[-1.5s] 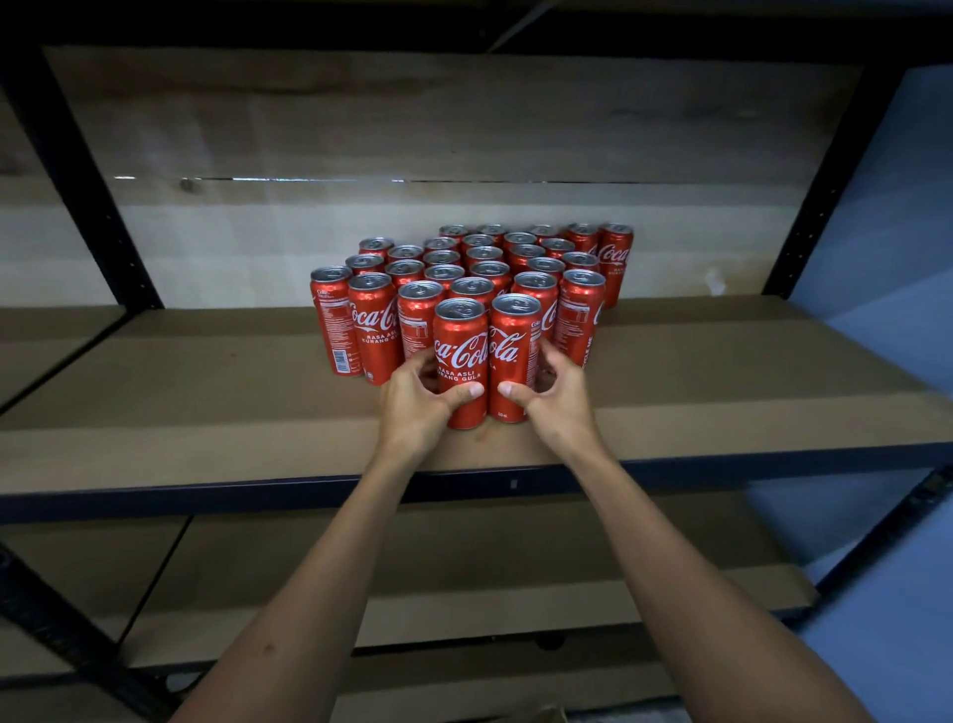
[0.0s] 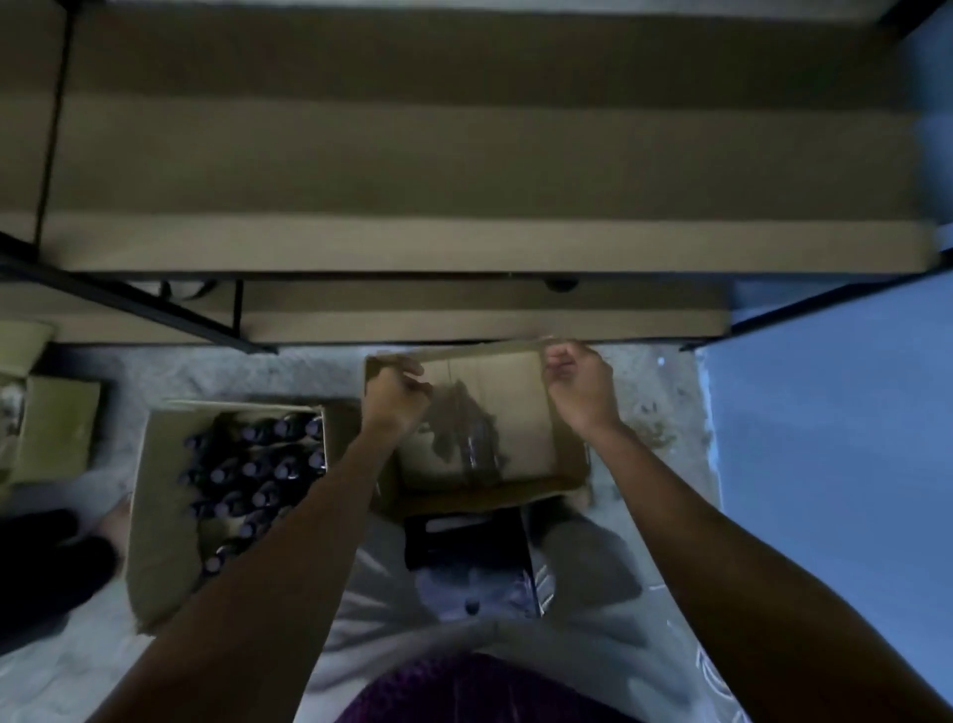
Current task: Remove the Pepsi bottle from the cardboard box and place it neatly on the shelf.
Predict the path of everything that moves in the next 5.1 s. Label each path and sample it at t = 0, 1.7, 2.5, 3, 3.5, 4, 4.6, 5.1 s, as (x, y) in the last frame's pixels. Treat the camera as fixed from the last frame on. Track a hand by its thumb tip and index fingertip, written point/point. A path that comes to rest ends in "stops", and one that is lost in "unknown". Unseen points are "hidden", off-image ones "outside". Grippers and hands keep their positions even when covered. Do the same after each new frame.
empty stained cardboard box: (476, 428) hidden (640, 473) (665, 468) (666, 452) stops
cardboard box of Pepsi bottles: (238, 499) (238, 499) (238, 499) (238, 499) (238, 499) (238, 499) (238, 499) (218, 517)

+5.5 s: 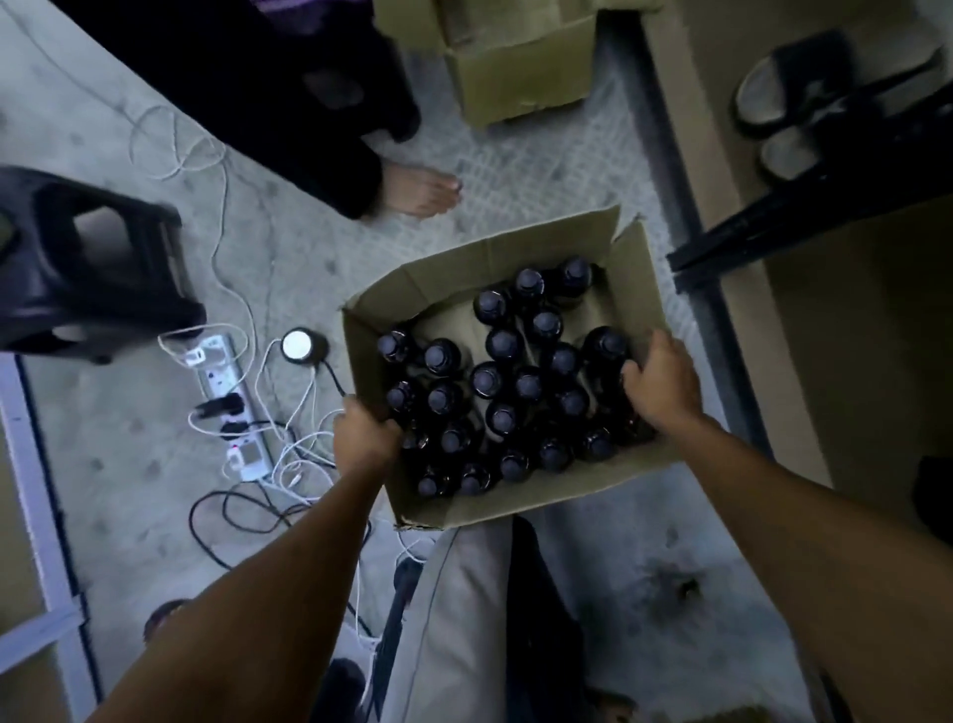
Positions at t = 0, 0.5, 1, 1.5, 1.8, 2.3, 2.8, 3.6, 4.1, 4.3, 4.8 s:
cardboard box of Pepsi bottles: (509, 373) (500, 369) (505, 371) (525, 381) (553, 393) (624, 455) (674, 551) (702, 657) (690, 644) (689, 639) (692, 630)
left hand: (389, 425)/(367, 415) (383, 418)/(364, 415) (389, 407)/(380, 412) (394, 421)/(389, 418) (417, 406)/(412, 396) (494, 410)/(493, 405) (595, 454)/(590, 458) (685, 547)/(675, 548) (693, 540)/(680, 533) (691, 532)/(684, 529) (669, 537)/(655, 532)
right hand: (629, 363)/(651, 337) (641, 342)/(667, 317) (641, 352)/(656, 338) (664, 385)/(669, 379) (689, 440)/(692, 439) (752, 560)/(752, 569) (766, 710)/(757, 714) outside outside outside outside

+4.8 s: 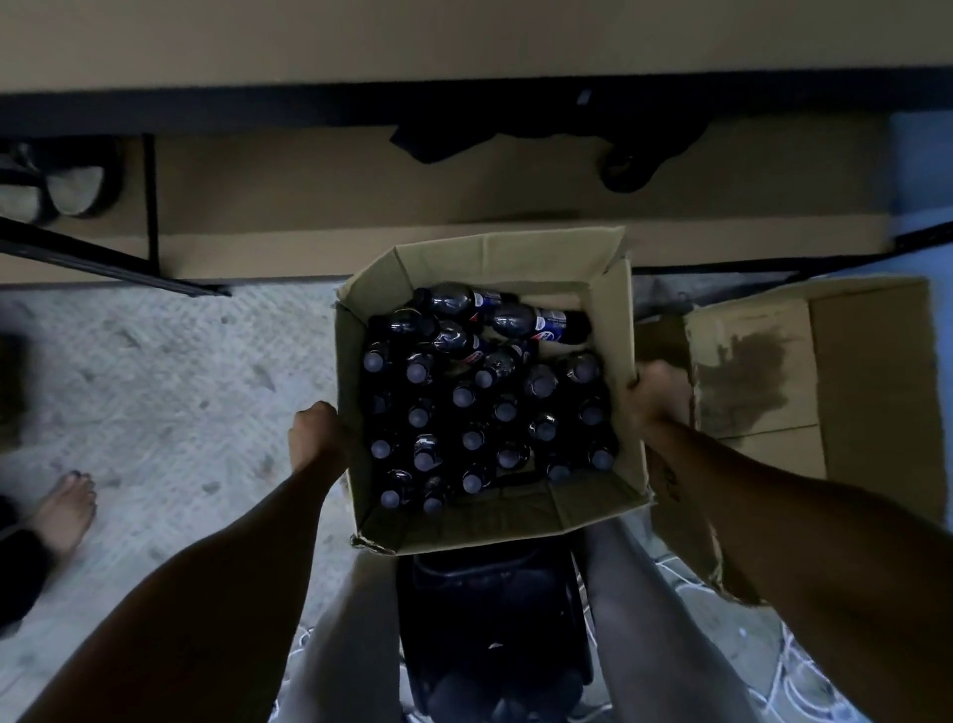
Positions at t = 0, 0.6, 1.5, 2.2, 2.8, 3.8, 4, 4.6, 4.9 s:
Pepsi bottle with black cap: hidden hidden (422, 376) (423, 404) (426, 524) hidden hidden outside hidden
Pepsi bottle with black cap: hidden hidden hidden (503, 393) (509, 555) hidden hidden hidden outside
left hand: (335, 426)/(334, 435) (386, 431)/(378, 403) (427, 382)/(420, 359) (435, 369)/(419, 355) (437, 348)/(416, 319) unknown
right hand: (628, 385)/(637, 385) (531, 376)/(527, 347) (489, 389)/(464, 358) (493, 376)/(490, 347) (509, 358)/(512, 316) unknown

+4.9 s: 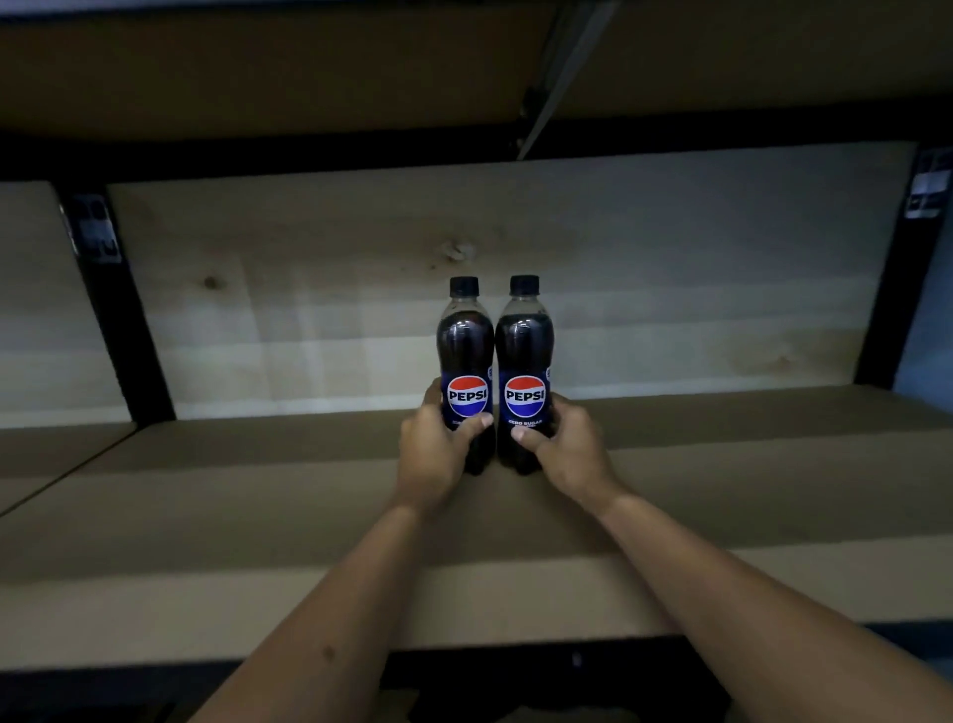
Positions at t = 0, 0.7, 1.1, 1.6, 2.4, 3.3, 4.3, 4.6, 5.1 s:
Pepsi bottle with black cap: (466, 376) (467, 341) (458, 345) stops
Pepsi bottle with black cap: (524, 376) (484, 355) (515, 320) stops
Pepsi bottle with black cap: hidden hidden hidden hidden hidden outside outside outside (442, 606)
left hand: (490, 417)/(461, 380) (484, 381)/(453, 367) (471, 410)/(442, 394) (466, 523)/(449, 521) outside outside outside outside (478, 386)/(454, 352)
right hand: (511, 434)/(524, 401) (501, 385)/(516, 364) (516, 412)/(528, 399) (518, 532)/(527, 538) outside outside outside outside (563, 443)/(562, 398)

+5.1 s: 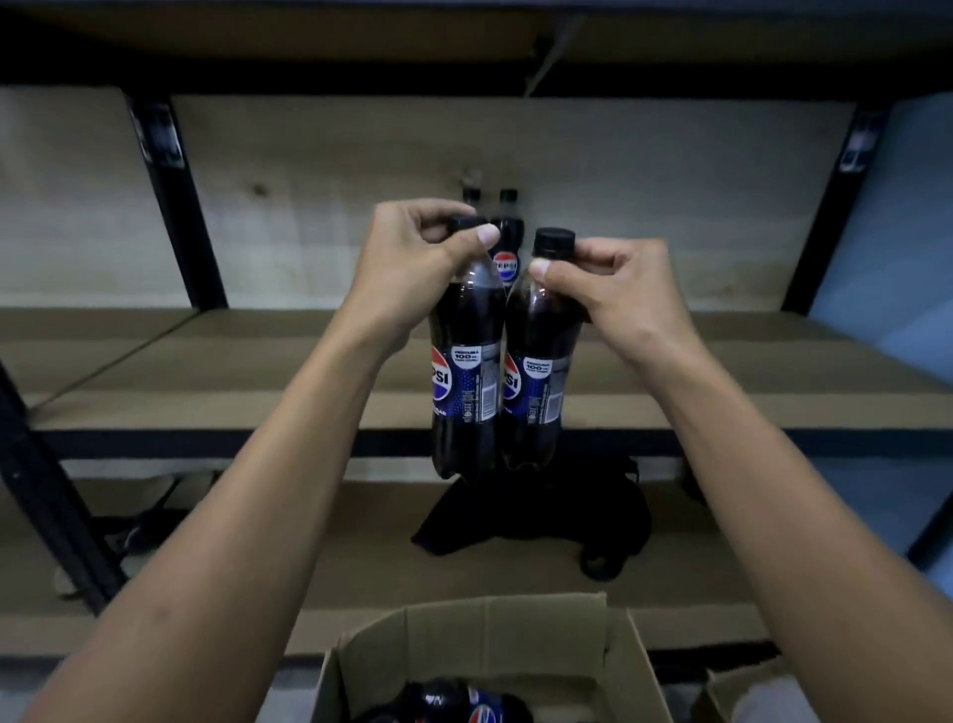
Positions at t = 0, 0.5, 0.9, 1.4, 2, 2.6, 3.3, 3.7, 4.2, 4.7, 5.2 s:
Pepsi bottle with black cap: (466, 355) (470, 321) (468, 317) (492, 293) (499, 264) (499, 279) stops
Pepsi bottle with black cap: (538, 355) (529, 299) (533, 280) (543, 251) (539, 249) (543, 202) stops
left hand: (491, 243)/(478, 228) (498, 219)/(481, 215) (493, 342)/(470, 311) (499, 341)/(481, 325) (504, 302)/(486, 290) (495, 324)/(474, 309) (499, 437)/(489, 416) (476, 709)/(481, 681) outside outside (479, 692)/(483, 681)
right hand: (531, 273)/(534, 255) (519, 235)/(522, 232) (514, 350)/(547, 273) (526, 340)/(539, 300) (523, 294)/(546, 282) (540, 320)/(548, 322) (544, 432)/(539, 413) (530, 679)/(527, 643) outside outside (515, 697)/(515, 684)

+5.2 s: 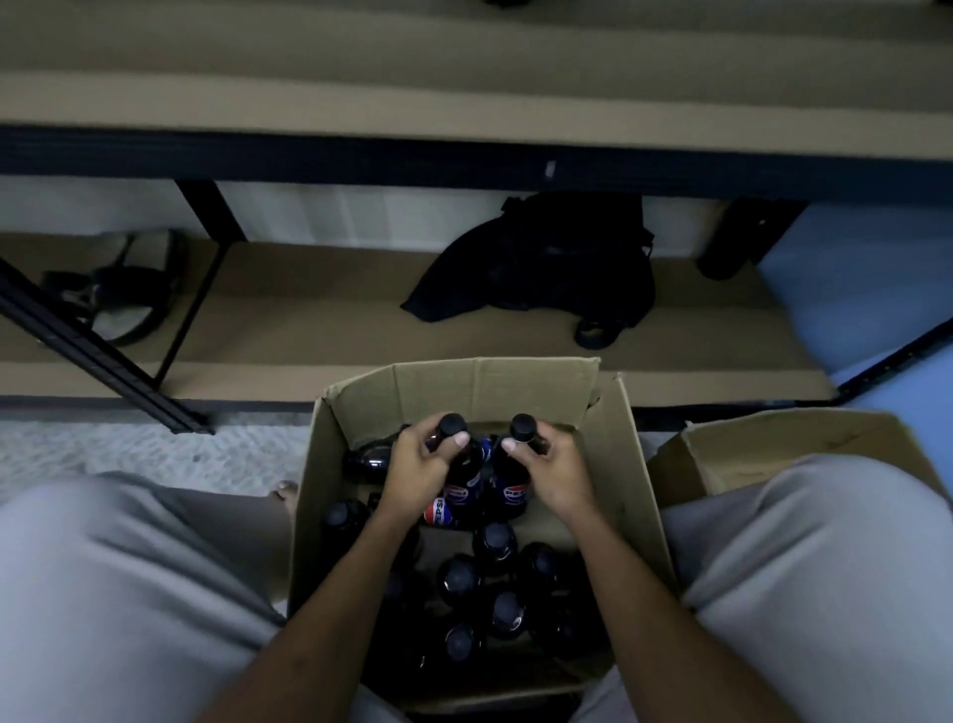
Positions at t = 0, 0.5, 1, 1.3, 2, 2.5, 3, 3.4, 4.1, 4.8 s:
Pepsi bottle with black cap: (460, 470) (468, 329) outside outside outside outside outside outside stops
Pepsi bottle with black cap: (514, 470) (544, 314) outside outside outside outside outside outside stops
left hand: (466, 435)/(471, 427) (485, 221)/(499, 215) outside outside outside outside outside outside (456, 139)/(450, 115) (396, 450)/(388, 433)
right hand: (501, 440)/(502, 430) (546, 244)/(538, 231) outside outside outside outside outside (557, 2)/outside (534, 140)/(528, 123) (471, 417)/(470, 388)

